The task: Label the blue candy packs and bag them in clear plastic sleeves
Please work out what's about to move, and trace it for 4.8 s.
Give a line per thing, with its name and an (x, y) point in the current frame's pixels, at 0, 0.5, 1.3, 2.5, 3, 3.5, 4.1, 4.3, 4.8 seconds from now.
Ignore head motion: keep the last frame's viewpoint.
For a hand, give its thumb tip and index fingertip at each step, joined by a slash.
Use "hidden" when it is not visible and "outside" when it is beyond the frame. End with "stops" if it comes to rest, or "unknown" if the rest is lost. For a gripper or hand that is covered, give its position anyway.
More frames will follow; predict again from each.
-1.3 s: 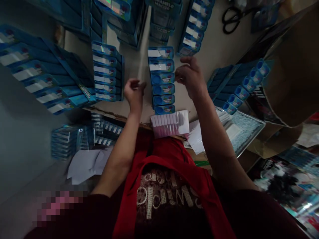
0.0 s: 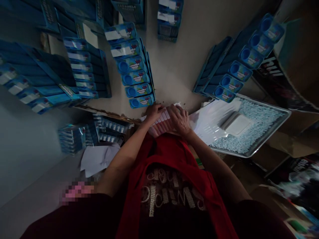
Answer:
holographic label strip: hidden hidden hidden hidden (172, 118) (155, 105) (128, 65) (132, 67) (123, 66)
holographic label strip: hidden hidden hidden hidden hidden (164, 123) (145, 85) (149, 84) (137, 75)
left hand: (165, 109)/(164, 110) (163, 110)/(163, 111) (163, 109)/(163, 109) (163, 107)/(164, 107) (160, 109)/(170, 113) (143, 106)/(143, 110) (116, 65)/(116, 71) (123, 67)/(122, 71) (122, 74)/(128, 78)
right hand: (172, 118)/(167, 108) (171, 118)/(165, 110) (171, 118)/(167, 114) (170, 119)/(170, 120) (177, 121)/(181, 124) (156, 105)/(164, 110) (131, 55)/(142, 64) (138, 59)/(146, 61) (110, 34)/(136, 46)

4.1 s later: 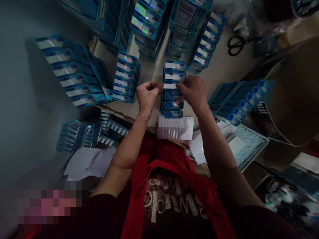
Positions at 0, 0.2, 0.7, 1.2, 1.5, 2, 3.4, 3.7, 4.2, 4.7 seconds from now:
holographic label strip: (178, 102) (179, 101) (185, 97) (163, 95) (161, 93) (163, 96) (170, 96) stops
left hand: (163, 84)/(160, 87) (164, 85)/(161, 88) (180, 95)/(176, 97) (162, 94)/(157, 96) (158, 91)/(150, 94) (159, 96)/(151, 98) (156, 105)/(155, 108) (184, 126)/(186, 122) (184, 119)/(184, 119) (183, 119)/(180, 120)
right hand: (176, 80)/(181, 87) (177, 82)/(182, 85) (179, 70)/(190, 79) (179, 90)/(185, 87) (179, 83)/(174, 88) (168, 94)/(172, 99) (185, 98)/(188, 95) (196, 123)/(195, 120) (190, 123)/(187, 116) (187, 129)/(183, 123)

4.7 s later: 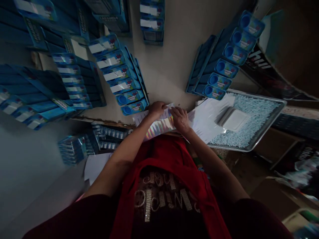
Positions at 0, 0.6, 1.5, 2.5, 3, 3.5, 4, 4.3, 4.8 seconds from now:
sheet of holographic labels: (160, 123) (159, 122) (160, 120) (159, 117) stops
holographic label strip: hidden hidden hidden (177, 116) (132, 114) (117, 101) stops
holographic label strip: hidden hidden hidden (184, 124) (154, 114) (149, 109) (143, 104) (127, 105) (131, 110)
left hand: (166, 106)/(165, 108) (165, 106)/(166, 109) (166, 106)/(168, 108) (173, 109)/(175, 114) (129, 114)/(133, 119) (115, 99)/(118, 105) unknown
right hand: (173, 116)/(169, 111) (172, 113)/(169, 108) (173, 111)/(171, 106) (183, 116)/(184, 118) (145, 108)/(150, 111) (131, 95)/(135, 98) (128, 85)/(143, 88) (107, 82)/(140, 95) (126, 111)/(142, 100)

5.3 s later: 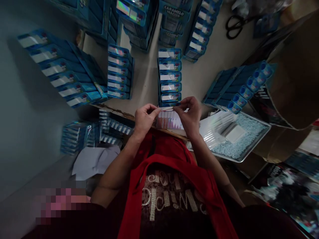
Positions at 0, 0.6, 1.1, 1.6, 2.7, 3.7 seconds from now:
row of blue candy packs: (170, 80) (171, 83) (153, 85) (107, 64) stops
sheet of holographic labels: (171, 120) (171, 120) (171, 120) (171, 120) (177, 122) (186, 128)
holographic label strip: (165, 66) (165, 66) (145, 68) (102, 44) stops
holographic label strip: (166, 77) (166, 77) (146, 80) (102, 57) stops
holographic label strip: (166, 88) (166, 88) (148, 91) (102, 69) stops
holographic label strip: (167, 98) (167, 98) (149, 101) (103, 81) stops
holographic label strip: (166, 109) (168, 109) (151, 111) (107, 93) stops
left hand: (161, 109)/(158, 112) (157, 105)/(153, 102) (147, 73)/(149, 72) (102, 57)/(77, 38) (167, 124)/(163, 118) (179, 122)/(177, 123)
right hand: (176, 107)/(182, 104) (175, 105)/(182, 93) unknown

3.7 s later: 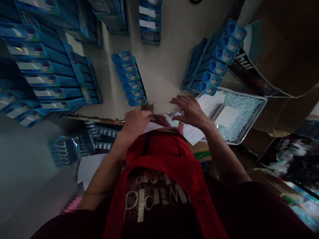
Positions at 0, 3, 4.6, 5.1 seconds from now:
sheet of holographic labels: (162, 122) (152, 121) (146, 118) (146, 118)
left hand: (153, 117)/(152, 119) (134, 115)/(136, 116) (114, 58)/(114, 63) (118, 59)/(116, 64)
right hand: (168, 116)/(168, 105) (138, 121)/(137, 119) unknown

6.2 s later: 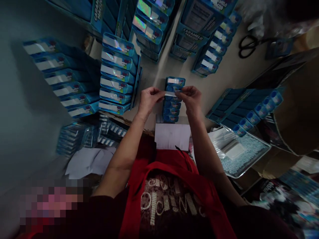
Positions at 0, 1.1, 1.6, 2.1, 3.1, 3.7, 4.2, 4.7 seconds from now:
holographic label strip: hidden hidden hidden (161, 124) (166, 120) (170, 97) stops
holographic label strip: hidden hidden hidden hidden (174, 136) (174, 113) (175, 109) (176, 111)
left hand: (167, 92)/(161, 94) (153, 97)/(150, 101) (161, 123)/(160, 121) (162, 125)/(163, 124) (161, 119)/(158, 119) (165, 94)/(163, 96) (166, 94)/(162, 94) (172, 110)/(169, 111)
right hand: (174, 90)/(184, 91) (184, 93)/(186, 95) (178, 127)/(179, 120) (166, 129)/(164, 122) (168, 120)/(172, 123) (176, 93)/(176, 99) (175, 94)/(183, 96) (181, 95)/(186, 101)

